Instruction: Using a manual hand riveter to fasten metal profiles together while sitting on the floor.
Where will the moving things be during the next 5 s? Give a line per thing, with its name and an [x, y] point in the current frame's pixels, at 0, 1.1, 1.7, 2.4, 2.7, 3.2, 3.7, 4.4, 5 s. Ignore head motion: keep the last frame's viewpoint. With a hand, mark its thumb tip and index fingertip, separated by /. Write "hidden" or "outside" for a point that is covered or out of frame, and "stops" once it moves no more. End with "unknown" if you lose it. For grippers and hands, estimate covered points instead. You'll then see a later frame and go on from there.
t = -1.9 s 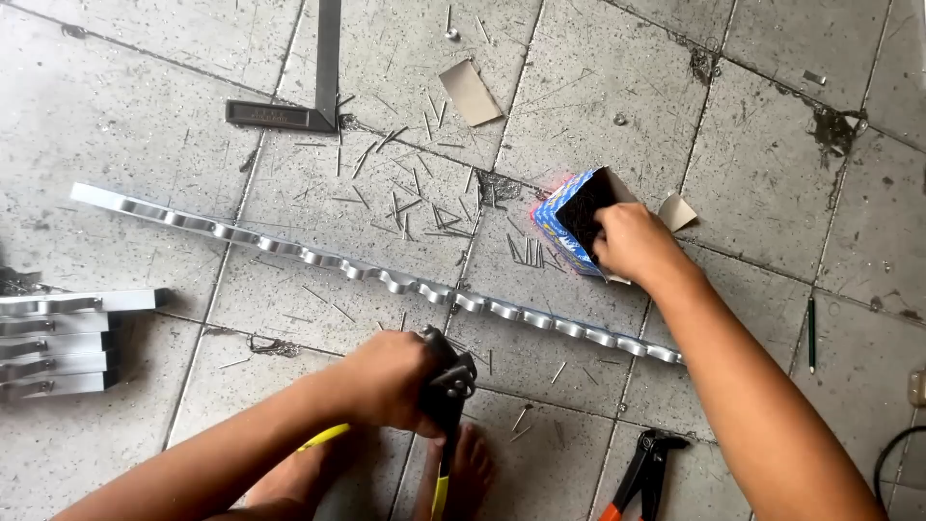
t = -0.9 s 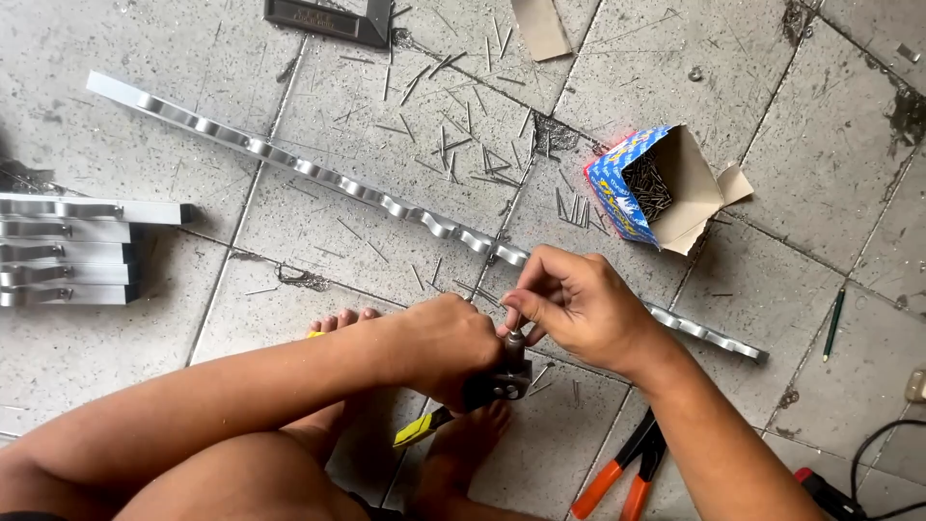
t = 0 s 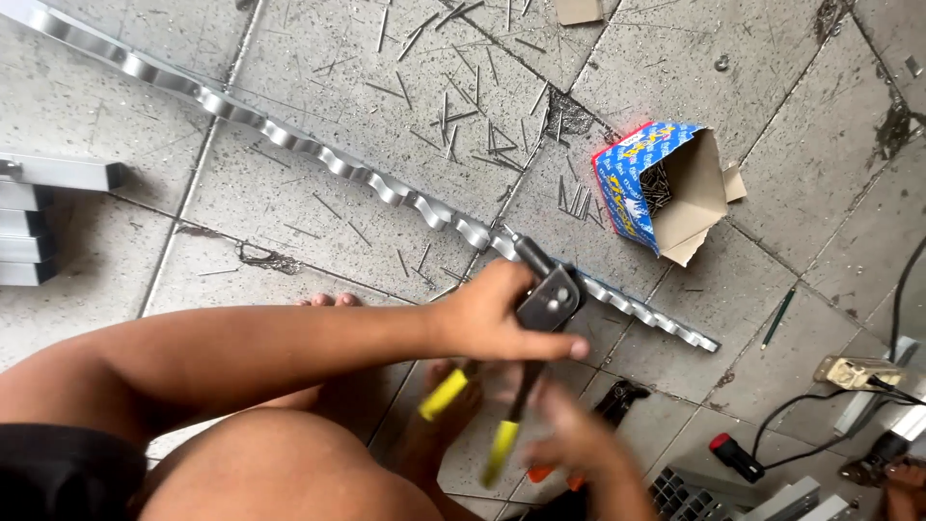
black hand riveter with yellow grips: [538, 330] [534, 317] [533, 331] [527, 330] [515, 313] [525, 317] [523, 315] [500, 347] [463, 370]
long aluminium profile with wavy strip and blue film: [427, 210] [427, 210] [427, 210] [427, 210] [427, 210] [427, 210] [427, 210] [464, 182] [466, 182]
left hand: [571, 349]/[555, 318] [561, 282]/[547, 299] [543, 280]/[529, 295] [539, 279]/[543, 303] [543, 260]/[534, 293] [549, 266]/[541, 297] [561, 270]/[546, 305] [481, 375]/[504, 331] [442, 397]/[449, 346]
right hand: [522, 461]/[507, 377] [509, 387]/[537, 379] [559, 459]/[548, 404] [545, 442]/[549, 374] [505, 360]/[519, 358] [504, 395]/[520, 358] [502, 365]/[511, 372] [658, 305]/[652, 266] [686, 228]/[693, 223]

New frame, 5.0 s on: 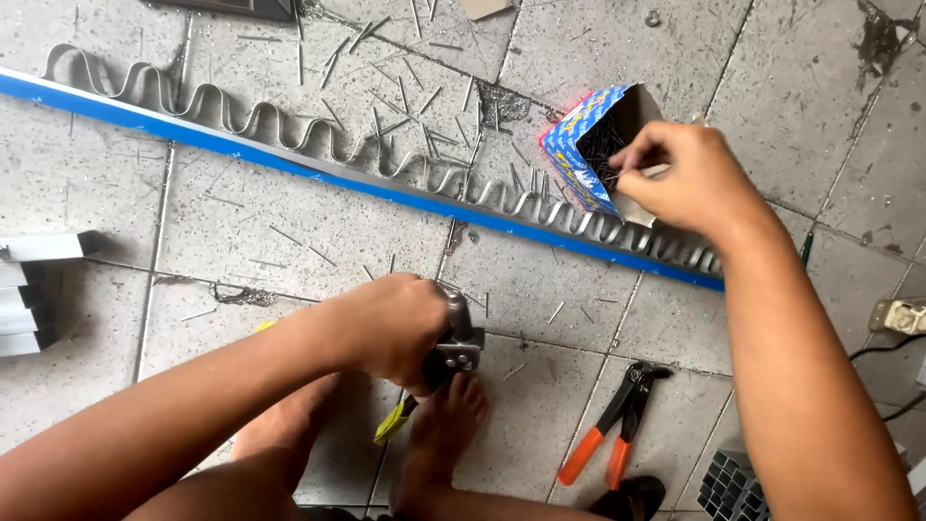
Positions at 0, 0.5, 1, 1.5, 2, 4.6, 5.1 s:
black hand riveter with yellow grips: [441, 365] [472, 376] [469, 374] [469, 363] [471, 334] hidden hidden
small silver blind rivet: [613, 175] [517, 306] [515, 313] [508, 299] hidden hidden hidden
left hand: [425, 394]/[423, 344] [440, 401]/[457, 350] [435, 395]/[455, 345] [440, 389]/[458, 331] [436, 355]/[458, 305] unknown
right hand: [627, 174]/[634, 168] [526, 287]/[523, 282] [519, 296]/[519, 286] [511, 295]/[507, 286] [537, 258]/[524, 242] [518, 313]/[494, 226] unknown

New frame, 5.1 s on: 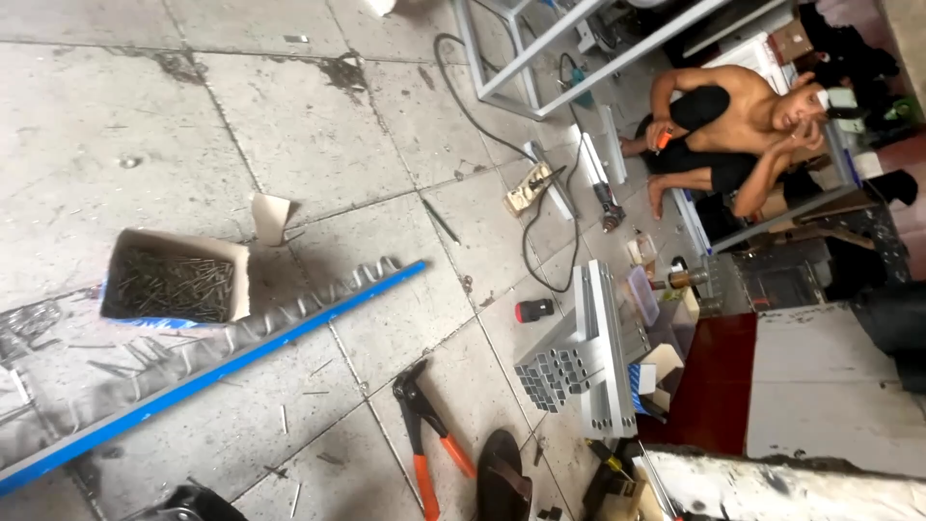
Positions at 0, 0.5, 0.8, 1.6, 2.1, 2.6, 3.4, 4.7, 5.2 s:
black hand riveter with yellow grips: hidden [241, 485] [219, 504] [194, 482] [192, 486] [218, 460] [242, 493] [264, 450] [243, 465]
long aluminium profile with wavy strip and blue film: [123, 412] [85, 486] [99, 501] [79, 487] [77, 492] [72, 503] outside outside outside

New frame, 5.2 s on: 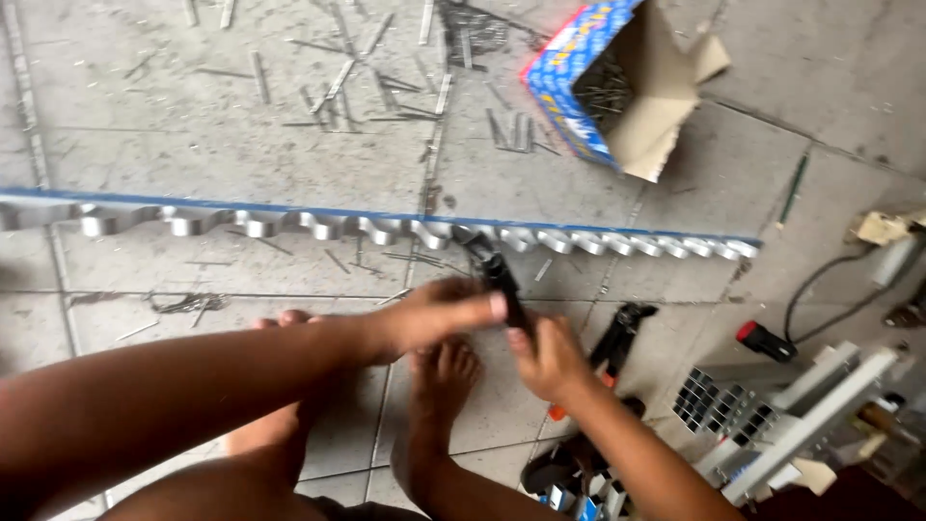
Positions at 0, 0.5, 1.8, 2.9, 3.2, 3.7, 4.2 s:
black hand riveter with yellow grips: [505, 294] [496, 307] [499, 319] [486, 299] [478, 290] [500, 316] [480, 308]
left hand: [512, 305]/[482, 297] [489, 251]/[515, 307] [477, 266]/[496, 306] [495, 258]/[520, 293] [476, 225]/[486, 287] [483, 228]/[487, 284] [470, 235]/[484, 282]
right hand: [500, 332]/[521, 343] [514, 367]/[524, 345] [543, 417]/[548, 405] [494, 351]/[506, 339] [486, 345]/[496, 345] [525, 403]/[527, 395] [502, 398]/[504, 389]

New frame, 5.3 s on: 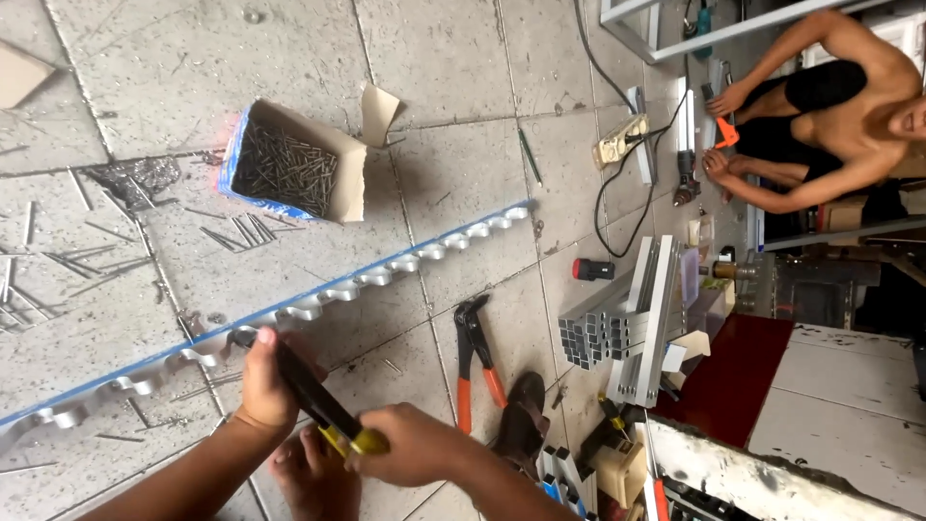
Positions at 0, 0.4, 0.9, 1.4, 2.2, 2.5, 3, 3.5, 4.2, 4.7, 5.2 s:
black hand riveter with yellow grips: [307, 394] [320, 403] [305, 384] [316, 390] [239, 457] [201, 472] [213, 482] [156, 510] hidden hidden [181, 481]
long aluminium profile with wavy strip and blue film: [148, 372] [148, 372] [148, 372] [148, 372] [159, 386] [165, 369] [142, 398] stops
left hand: [279, 420]/[306, 422] [258, 336]/[296, 364] [263, 323]/[301, 351] [327, 351]/[326, 363] [260, 488]/[278, 444] [276, 459]/[303, 441] [279, 458]/[301, 456] [274, 460]/[306, 439] unknown
right hand: [362, 478]/[357, 466] [362, 489]/[383, 480] [321, 457]/[332, 451] [331, 454]/[339, 447] [320, 332]/[278, 276] [306, 312]/[286, 299] [290, 206]/[290, 212] [305, 194]/[296, 188] [203, 388]/[194, 384] [208, 513]/[166, 497] outside/[191, 421]

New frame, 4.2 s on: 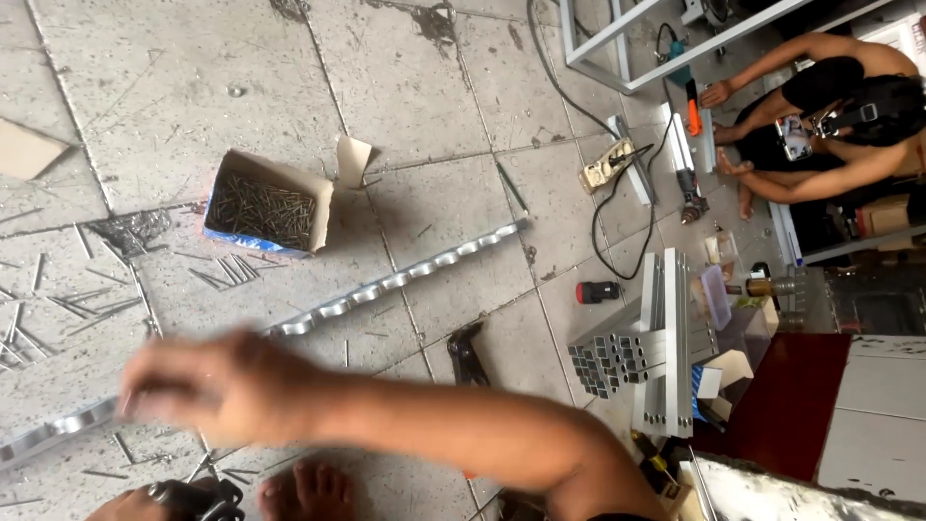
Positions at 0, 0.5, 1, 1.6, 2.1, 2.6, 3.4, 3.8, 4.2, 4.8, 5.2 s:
black hand riveter with yellow grips: hidden hidden [168, 505] [184, 409] [207, 445] [257, 437] [259, 405] [279, 394] [300, 401] [277, 423] [285, 410]
right hand: [156, 392]/[143, 385] [174, 520]/[130, 501] [214, 518]/[155, 431] [200, 515]/[191, 489] outside [293, 492]/[291, 502] [292, 421]/[336, 423] [306, 401]/[344, 426] [320, 434]/[353, 448] [360, 487]/[357, 479] [336, 452]/[345, 413]

